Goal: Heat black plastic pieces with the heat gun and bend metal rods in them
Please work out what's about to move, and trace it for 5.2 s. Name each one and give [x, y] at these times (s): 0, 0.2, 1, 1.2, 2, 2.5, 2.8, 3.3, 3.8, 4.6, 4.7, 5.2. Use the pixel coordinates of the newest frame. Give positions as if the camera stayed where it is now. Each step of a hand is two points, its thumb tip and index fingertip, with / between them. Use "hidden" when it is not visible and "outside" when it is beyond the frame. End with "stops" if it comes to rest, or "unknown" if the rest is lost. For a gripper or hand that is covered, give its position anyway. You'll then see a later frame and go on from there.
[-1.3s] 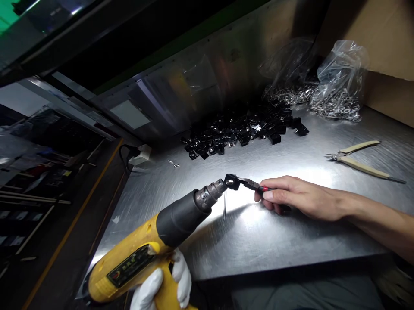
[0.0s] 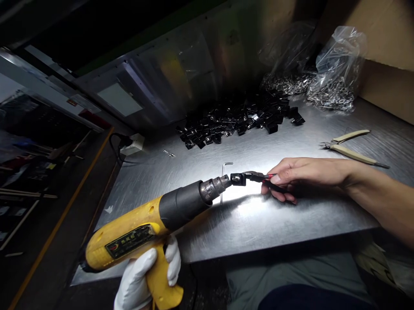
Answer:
left hand: [155, 249]/[171, 245] [155, 248]/[171, 245] [156, 249]/[172, 244] [156, 250]/[171, 245] [155, 249]/[171, 243] [155, 248]/[170, 244] [155, 250]/[171, 245] [156, 251]/[171, 251] [155, 250]/[171, 248] [156, 249]/[170, 233] [156, 249]/[170, 235] [155, 250]/[170, 237]

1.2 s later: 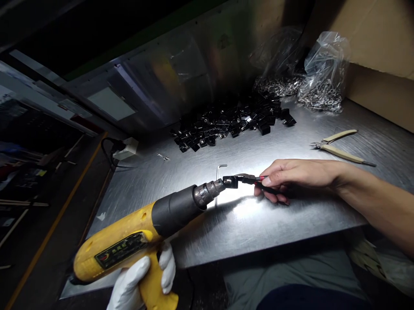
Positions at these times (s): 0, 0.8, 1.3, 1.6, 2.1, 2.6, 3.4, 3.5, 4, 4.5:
left hand: [148, 258]/[165, 251] [148, 257]/[164, 250] [148, 256]/[164, 251] [148, 258]/[164, 252] [148, 259]/[165, 258] [148, 258]/[165, 255] [148, 257]/[164, 239] stops

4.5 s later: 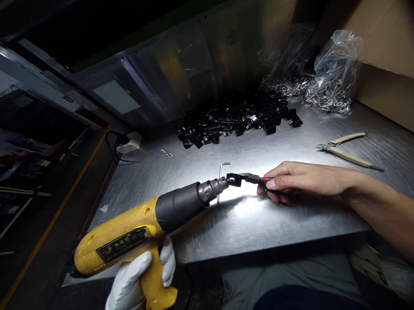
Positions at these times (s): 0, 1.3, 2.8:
left hand: [150, 251]/[166, 237] [149, 252]/[165, 247] [149, 252]/[165, 245]

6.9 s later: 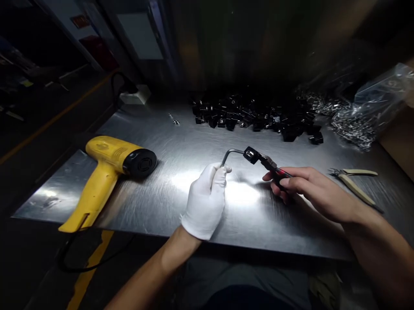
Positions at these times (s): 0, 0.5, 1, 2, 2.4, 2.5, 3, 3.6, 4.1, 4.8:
black plastic piece with metal rod: [251, 155] [250, 156] [249, 157] [249, 160] [247, 163] [246, 164] [250, 159] [252, 150] [254, 146] [254, 151]
silver L-shaped hex key: [224, 159] [227, 161] [226, 160] [232, 164] [235, 169] [235, 169] [241, 164] [244, 158] [248, 155] [246, 156]
left hand: [223, 171]/[230, 175] [226, 173]/[231, 173] [224, 173]/[230, 173] [229, 174]/[233, 191] [231, 179]/[233, 198] [232, 179]/[232, 199] [237, 174]/[240, 193] [241, 167]/[246, 185] [247, 162]/[253, 178] [243, 165]/[244, 185]
right hand: [280, 182]/[267, 184] [279, 184]/[267, 185] [279, 185]/[269, 188] [274, 187]/[275, 196] [275, 188]/[273, 194] [276, 189]/[273, 193] [277, 195]/[271, 196] [277, 195]/[270, 190] [275, 196]/[268, 186] [278, 187]/[275, 190]

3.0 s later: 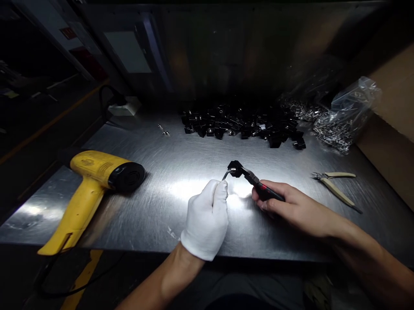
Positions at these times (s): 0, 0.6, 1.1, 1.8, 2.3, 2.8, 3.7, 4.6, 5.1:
black and red pliers: [260, 187] [258, 183] [256, 178] [262, 182] [263, 185] [262, 184] [255, 189] [254, 193] [262, 194]
black plastic piece with metal rod: [235, 169] [237, 161] [238, 157] [239, 161] [237, 166] [238, 168] [230, 175] [233, 177] [241, 185]
silver L-shaped hex key: [225, 176] [228, 169] [232, 166] [229, 167] [227, 171] [227, 170] hidden [219, 183] [226, 184]
left hand: [222, 185]/[226, 204] [226, 177]/[232, 195] [232, 173]/[239, 188] [228, 176]/[230, 195] [227, 179]/[224, 198] [226, 174]/[217, 195] unknown
right hand: [262, 204]/[256, 204] [261, 204]/[254, 199] [258, 205]/[252, 196] [263, 195]/[260, 198] [265, 195]/[265, 202] [264, 195]/[267, 204] [260, 201]/[256, 206] [264, 205]/[261, 205] [273, 206]/[272, 205]

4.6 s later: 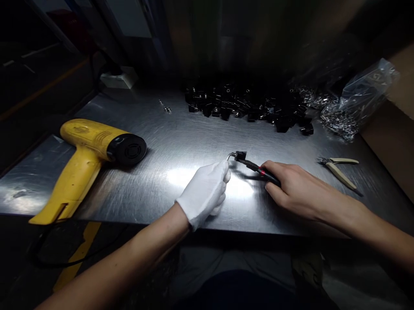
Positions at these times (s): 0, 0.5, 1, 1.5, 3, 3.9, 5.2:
black and red pliers: [261, 171] [268, 174] [272, 175] [270, 167] [269, 183] stops
black plastic piece with metal rod: [241, 156] [247, 165] [250, 167] [250, 160] [248, 161] [247, 165] [247, 170]
silver L-shaped hex key: [228, 158] [234, 161] [237, 162] [239, 156] [235, 153] [226, 154] [226, 162]
left hand: [228, 162]/[227, 181] [239, 165]/[226, 184] [238, 167]/[224, 177] [240, 163]/[227, 172] [231, 158]/[238, 180] [224, 161]/[223, 181] [225, 168]/[216, 187]
right hand: [272, 183]/[268, 183] [279, 185]/[278, 185] [284, 185]/[282, 184] [283, 180]/[277, 174] [274, 198]/[264, 189] [281, 194]/[274, 194] [286, 194]/[273, 190]

